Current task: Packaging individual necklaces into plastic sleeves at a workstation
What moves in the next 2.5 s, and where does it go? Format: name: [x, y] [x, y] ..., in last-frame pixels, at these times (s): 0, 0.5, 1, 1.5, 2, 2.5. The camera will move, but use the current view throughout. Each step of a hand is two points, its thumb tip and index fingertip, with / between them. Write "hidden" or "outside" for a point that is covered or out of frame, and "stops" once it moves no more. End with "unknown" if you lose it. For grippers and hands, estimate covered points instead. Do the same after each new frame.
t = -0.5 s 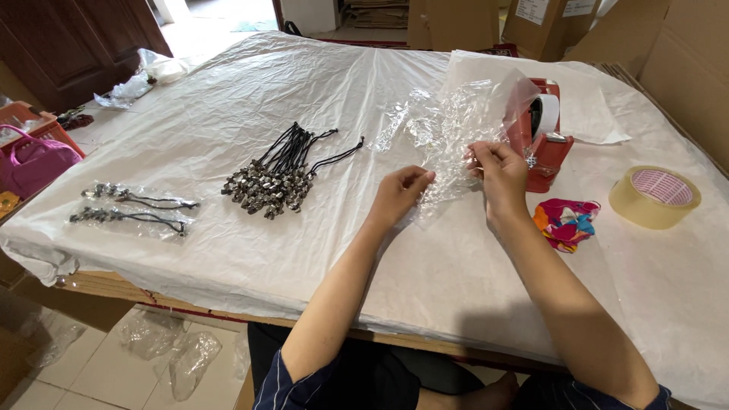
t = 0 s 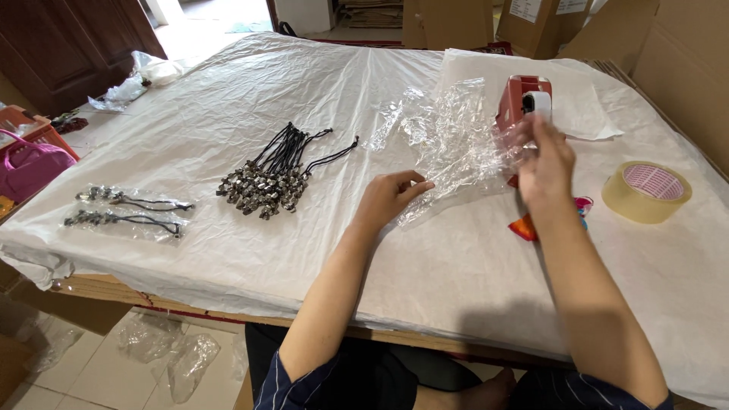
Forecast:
clear plastic sleeve: [467, 177] [435, 170] [396, 194] [399, 200] [401, 200] [404, 205]
left hand: [431, 186]/[425, 183] [375, 162]/[368, 155] [400, 182]/[377, 178] [409, 195]/[375, 169] [413, 197]/[383, 169] [415, 204]/[384, 169]
right hand: [540, 120]/[534, 120] [504, 165]/[514, 157] [441, 210]/[443, 197] [437, 232]/[435, 225] [434, 237]/[442, 229] [443, 239]/[437, 221]

